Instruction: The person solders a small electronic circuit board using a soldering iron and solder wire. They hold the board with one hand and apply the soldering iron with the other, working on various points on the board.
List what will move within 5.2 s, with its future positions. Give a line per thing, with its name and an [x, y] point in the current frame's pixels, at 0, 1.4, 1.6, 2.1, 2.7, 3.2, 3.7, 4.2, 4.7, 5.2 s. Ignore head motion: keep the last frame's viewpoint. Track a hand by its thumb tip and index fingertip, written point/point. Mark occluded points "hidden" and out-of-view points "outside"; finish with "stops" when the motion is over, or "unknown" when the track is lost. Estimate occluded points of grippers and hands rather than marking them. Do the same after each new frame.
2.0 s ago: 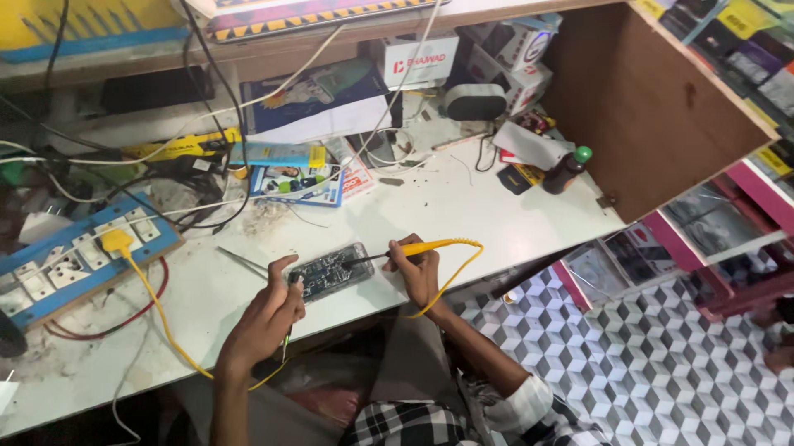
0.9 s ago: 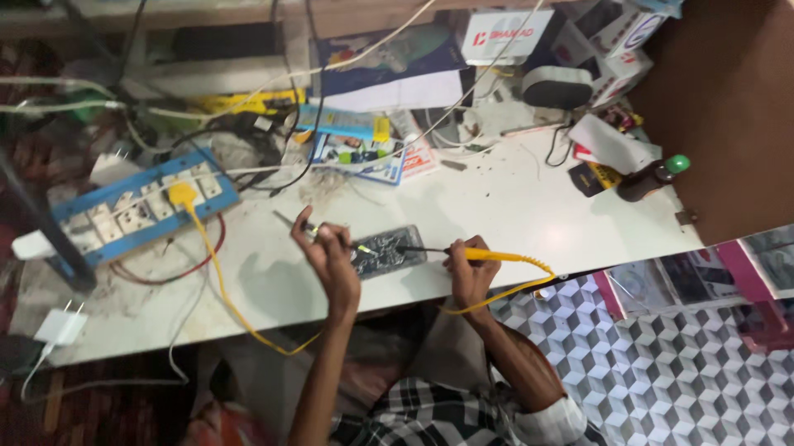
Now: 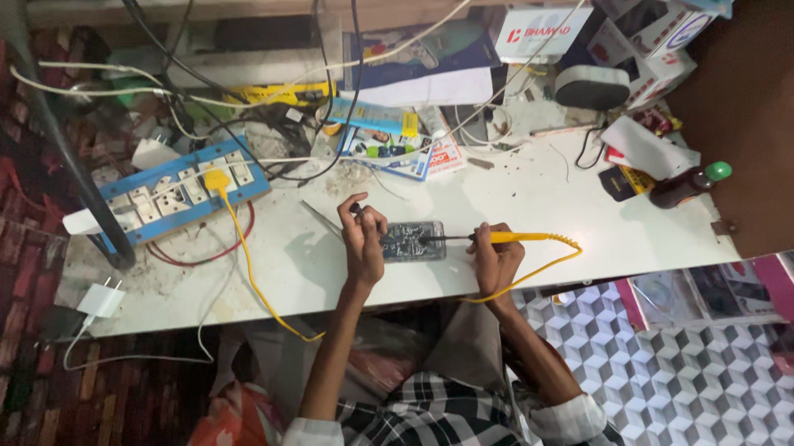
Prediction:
right hand: [484, 224]/[477, 236] [483, 223]/[485, 229] [482, 222]/[484, 231] [498, 225]/[497, 228] [499, 227]/[495, 230] [479, 226]/[478, 234] [473, 229]/[473, 234] stops

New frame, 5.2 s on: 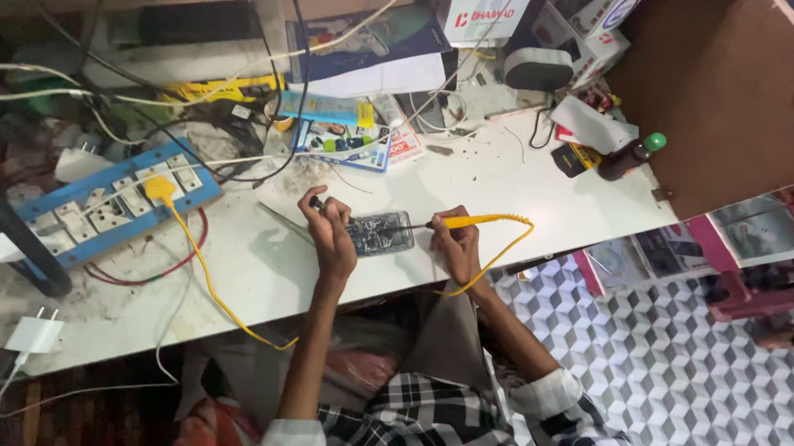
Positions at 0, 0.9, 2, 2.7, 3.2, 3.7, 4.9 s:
small black and green screwdriver: [320, 207] [318, 204] [327, 205] [320, 209] [299, 220] [331, 208] [328, 214]
left hand: [331, 207]/[328, 194] [330, 205]/[327, 191] [339, 203]/[336, 190] [330, 196]/[328, 182] [314, 222]/[302, 197] [341, 205]/[339, 192] [339, 210]/[336, 197]

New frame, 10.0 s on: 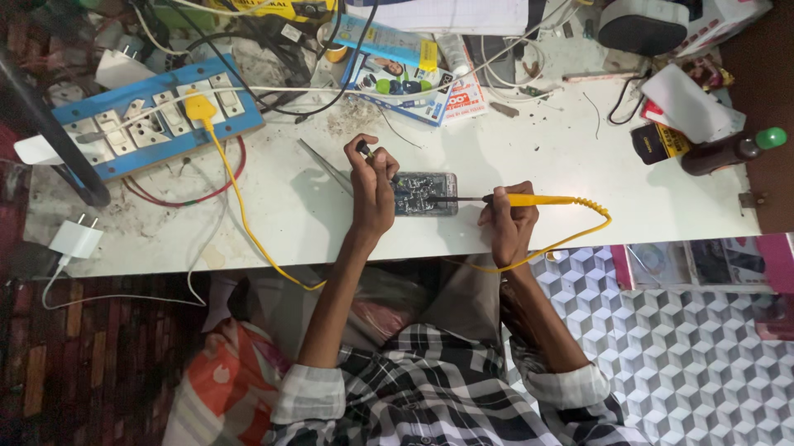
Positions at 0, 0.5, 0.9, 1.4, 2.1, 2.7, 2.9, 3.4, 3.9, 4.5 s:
right hand: [502, 189]/[500, 199] [500, 191]/[500, 200] [492, 196]/[494, 205] [491, 192]/[491, 201] [489, 192]/[489, 201] [493, 187]/[494, 198] [493, 190]/[495, 198] [489, 190]/[491, 196] stops

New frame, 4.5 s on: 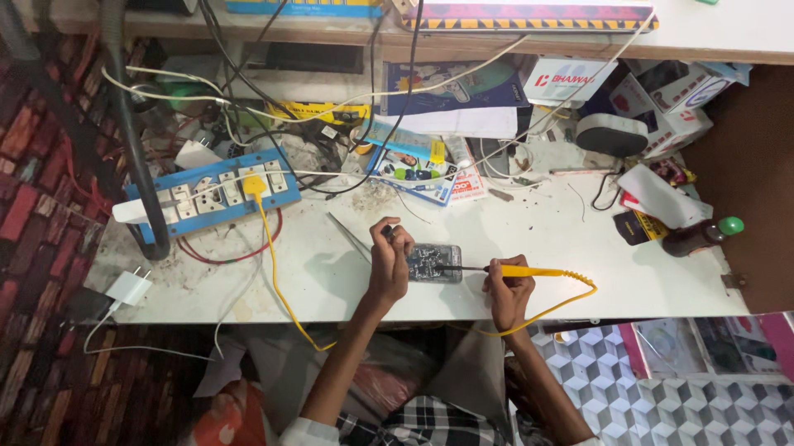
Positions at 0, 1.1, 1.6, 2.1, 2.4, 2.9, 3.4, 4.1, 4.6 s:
small black and green screwdriver: [390, 234] [391, 233] [393, 236] [395, 231] [394, 228] [381, 227] [377, 233] [395, 255] [412, 221]
left hand: [401, 235]/[398, 222] [403, 233]/[402, 223] [403, 235]/[402, 222] [405, 234]/[404, 222] [403, 231]/[402, 218] [390, 228]/[393, 216] [394, 235]/[389, 219] [400, 271]/[394, 243] [417, 233]/[419, 204]

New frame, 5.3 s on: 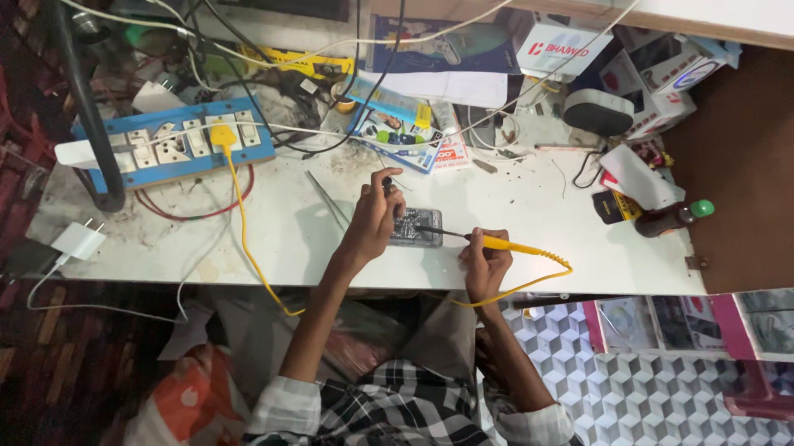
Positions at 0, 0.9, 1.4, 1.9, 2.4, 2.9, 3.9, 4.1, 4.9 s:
small black and green screwdriver: [387, 187] [382, 193] [379, 191] [372, 197] [363, 196] [362, 199] stops
left hand: [397, 194]/[401, 174] [392, 195]/[394, 189] [388, 191]/[388, 185] [382, 196]/[383, 194] [374, 195]/[374, 194] [371, 198]/[372, 196] [372, 200]/[370, 199] [371, 196]/[369, 193] [370, 201]/[367, 202]

